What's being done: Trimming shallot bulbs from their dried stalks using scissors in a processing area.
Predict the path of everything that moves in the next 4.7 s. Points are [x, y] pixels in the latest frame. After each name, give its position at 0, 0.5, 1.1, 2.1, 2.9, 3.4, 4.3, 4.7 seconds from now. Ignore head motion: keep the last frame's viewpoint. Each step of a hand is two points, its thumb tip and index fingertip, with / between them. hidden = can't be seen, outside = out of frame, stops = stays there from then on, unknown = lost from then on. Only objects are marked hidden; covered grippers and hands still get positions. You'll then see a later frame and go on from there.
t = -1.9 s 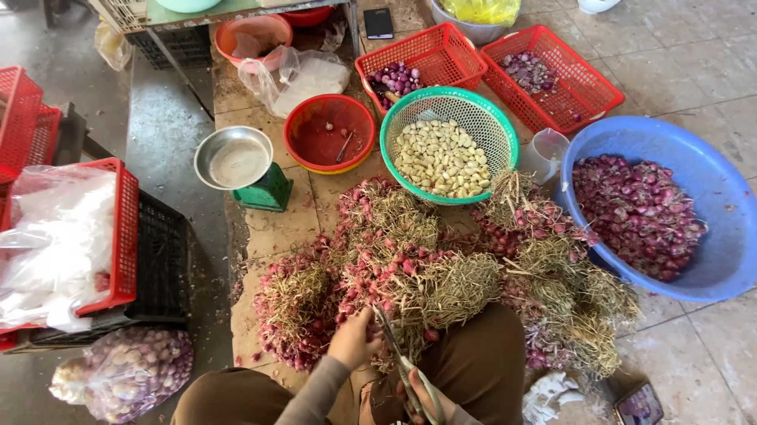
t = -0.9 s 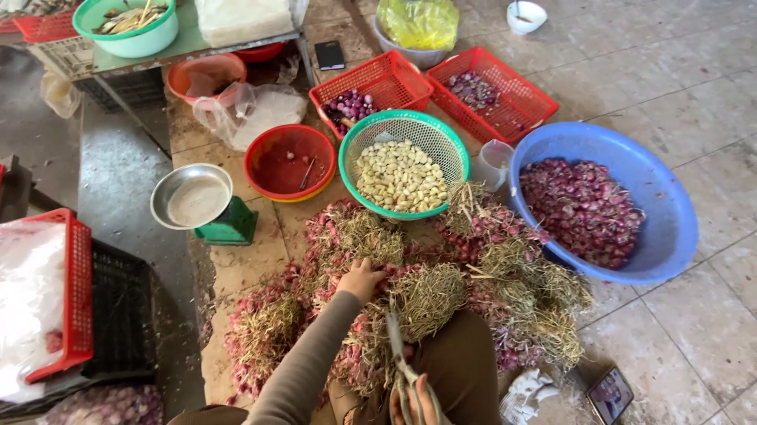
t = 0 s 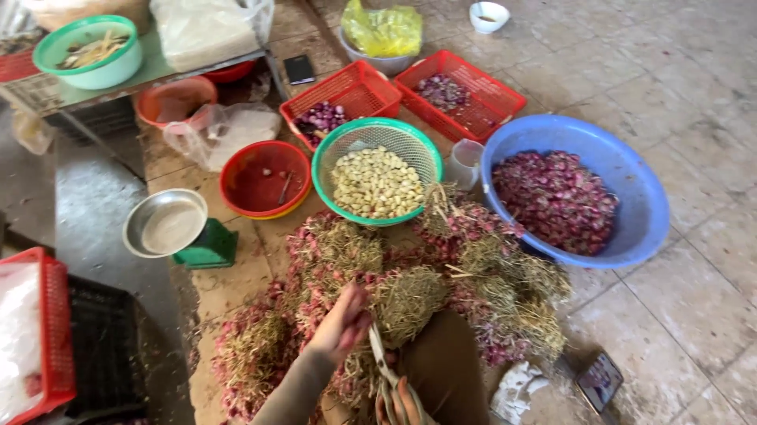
large metal scissors: [386, 371] [384, 371] [382, 372] [387, 369] [336, 354] [354, 362] [366, 390] [339, 385]
handful of red shallot bulbs: [356, 327] [558, 177] hidden hidden hidden hidden hidden hidden
handful of red shallot bulbs: hidden hidden hidden hidden [306, 320] [303, 330] [307, 341] [301, 357]
left hand: [350, 288]/[358, 312] [466, 200]/[466, 186] [347, 296]/[344, 276] [319, 313]/[334, 295] [317, 326]/[312, 319] [303, 336]/[302, 321] [314, 350]/[314, 335] [311, 358]/[305, 364]

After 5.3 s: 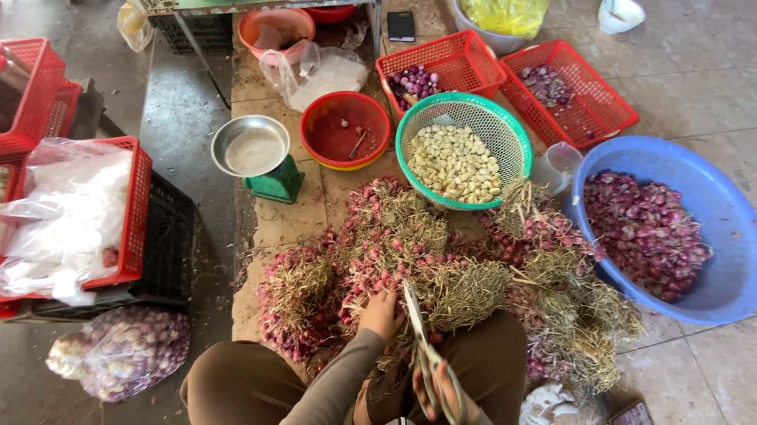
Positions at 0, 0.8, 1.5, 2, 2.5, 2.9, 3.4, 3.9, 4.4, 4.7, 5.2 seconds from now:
large metal scissors: [423, 345] [396, 350] [423, 378] [407, 365] [424, 336] [388, 369] [360, 347] [367, 358] [346, 345] [381, 332] [419, 388]
handful of red shallot bulbs: [356, 313] [368, 314] [372, 325] [376, 334] [324, 318] [343, 313] [330, 328] [307, 320] [304, 334] [325, 322] [703, 221]
left hand: [402, 316]/[398, 301] [378, 314]/[378, 321] [388, 337]/[379, 333] [387, 339]/[391, 335] [325, 290]/[330, 296] [348, 314]/[344, 306] [339, 333]/[335, 326] [316, 317]/[310, 315] [312, 330]/[311, 330] [321, 314]/[326, 301] [639, 172]/[606, 170]
right hand: [441, 358]/[410, 366] [414, 355]/[378, 372] [440, 390]/[414, 414] [421, 368]/[405, 402] [451, 343]/[414, 366] [402, 370]/[392, 403] [362, 343]/[359, 374] [382, 356]/[368, 387] [353, 346]/[350, 376] [393, 329]/[364, 340] [432, 355]/[400, 376]

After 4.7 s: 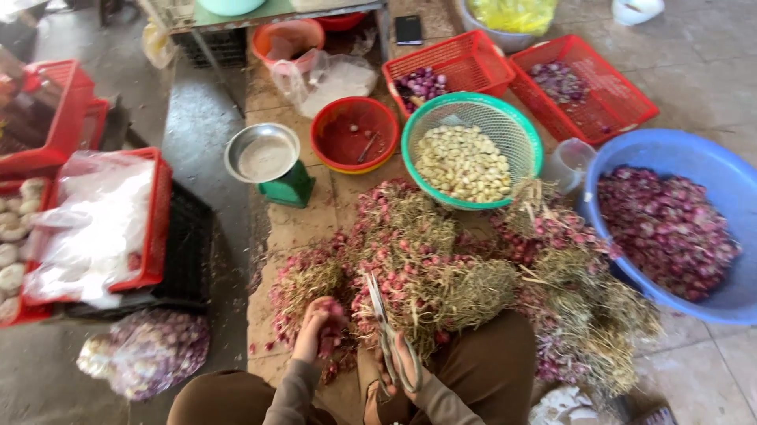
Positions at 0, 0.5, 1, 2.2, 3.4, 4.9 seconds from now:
large metal scissors: [387, 332] [426, 388] [419, 358] [426, 348] [421, 344] [400, 316]
handful of red shallot bulbs: [331, 321] [707, 211] hidden hidden hidden hidden
left hand: [327, 313]/[332, 301] [633, 162]/[607, 162] [381, 264]/[387, 261] [406, 285]/[410, 276] [412, 271]/[402, 266] [386, 296]/[384, 296]
right hand: [399, 328]/[371, 339] [439, 355]/[407, 376] [442, 367]/[413, 377] [443, 354]/[403, 378] [436, 346]/[400, 376] [413, 318]/[387, 321]

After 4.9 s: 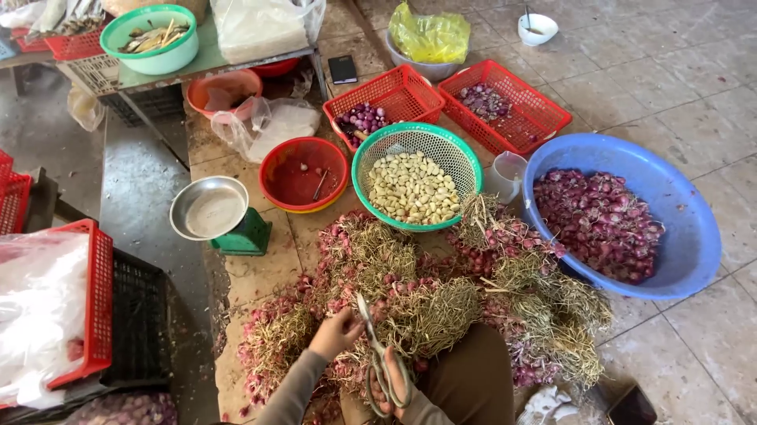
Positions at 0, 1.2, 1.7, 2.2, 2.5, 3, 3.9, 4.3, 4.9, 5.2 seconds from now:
large metal scissors: [377, 348] [399, 349] [395, 338] [384, 341] [395, 359] [389, 390] [403, 364] [380, 386] [402, 335] [428, 376]
handful of red shallot bulbs: [350, 323] [370, 285] [353, 310] [345, 317] [319, 332] [352, 315] [320, 330] [332, 312] [348, 345] [548, 224]
left hand: [360, 331]/[358, 331] [376, 295]/[381, 276] [363, 313]/[359, 306] [356, 320]/[353, 310] [305, 321]/[312, 325] [353, 328]/[356, 319] [314, 327]/[329, 323] [338, 331]/[342, 310] [342, 324]/[353, 321] [498, 213]/[493, 211]
right hand: [389, 348]/[365, 356] [420, 348]/[380, 382] [412, 335]/[383, 368] [389, 330]/[367, 347] [411, 357]/[387, 392] [406, 387]/[384, 387] [418, 369]/[393, 396] [391, 385]/[379, 422] [422, 337]/[390, 364] [446, 364]/[409, 392]

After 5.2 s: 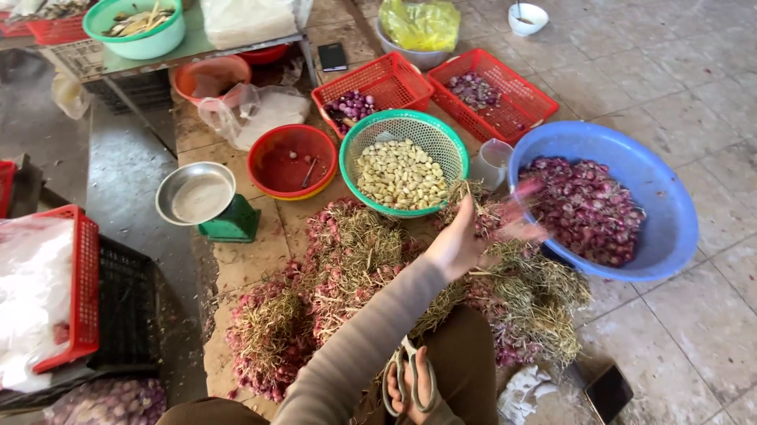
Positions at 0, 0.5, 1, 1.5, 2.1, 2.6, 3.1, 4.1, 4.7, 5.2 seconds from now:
large metal scissors: [408, 360] [397, 355] [374, 373] [359, 380] [333, 358] [329, 350] [348, 374] [385, 341] [393, 371] [331, 353]
handful of red shallot bulbs: hidden hidden [309, 319] [299, 323] [304, 330] [306, 332] [284, 326] [290, 342] [298, 336] [304, 331]
left hand: [469, 194]/[469, 196] [314, 274]/[315, 270] [322, 320]/[311, 322] [303, 321]/[305, 322] [309, 330]/[313, 324] [311, 331]/[314, 327] [293, 328]/[291, 319] [282, 326]/[283, 322] [323, 330]/[309, 312] [316, 335]/[312, 334]
right hand: [425, 348]/[390, 376] [415, 358]/[386, 392] [394, 374]/[370, 413] [369, 375]/[358, 413] [332, 362]/[335, 380] [336, 350]/[329, 381] [364, 366]/[342, 406] [412, 336]/[381, 373] [400, 359]/[382, 372] [337, 347]/[336, 384]

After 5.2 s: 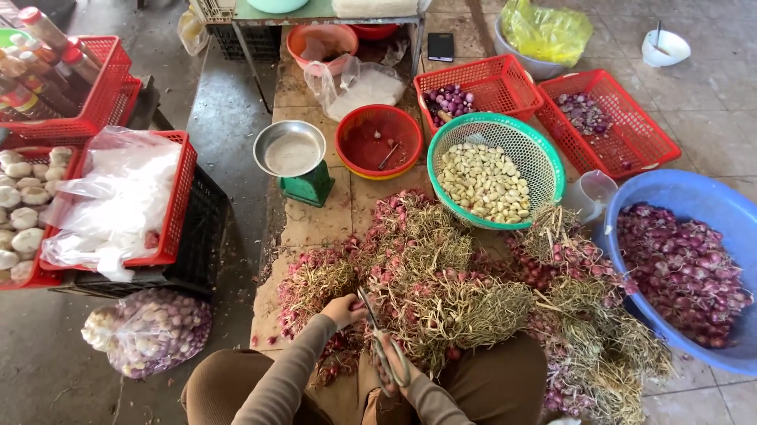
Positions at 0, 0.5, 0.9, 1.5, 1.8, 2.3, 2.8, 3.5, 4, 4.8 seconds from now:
large metal scissors: [378, 335] [374, 353] [378, 339] [412, 354] [397, 369] [389, 372] [391, 376] [379, 369] [409, 357] [391, 374]
handful of red shallot bulbs: [357, 306] [332, 288] [345, 313] [363, 313] [371, 313] [362, 313] [363, 320] [349, 332] [309, 348] [352, 332]
left hand: [368, 313]/[363, 311] [339, 285]/[336, 284] [343, 294]/[350, 293] [363, 316]/[366, 309] [374, 317]/[374, 302] [368, 321]/[370, 309] [373, 325]/[371, 314] [355, 331]/[358, 330] [299, 338]/[301, 344] [362, 331]/[356, 331]
right hand: [386, 331]/[376, 365] [388, 352]/[366, 381] [384, 336]/[369, 363] [425, 354]/[400, 380] [410, 364]/[391, 400] [406, 368]/[386, 406] [407, 369]/[388, 408] [390, 359]/[373, 399] [422, 356]/[396, 380] [405, 370]/[386, 405]

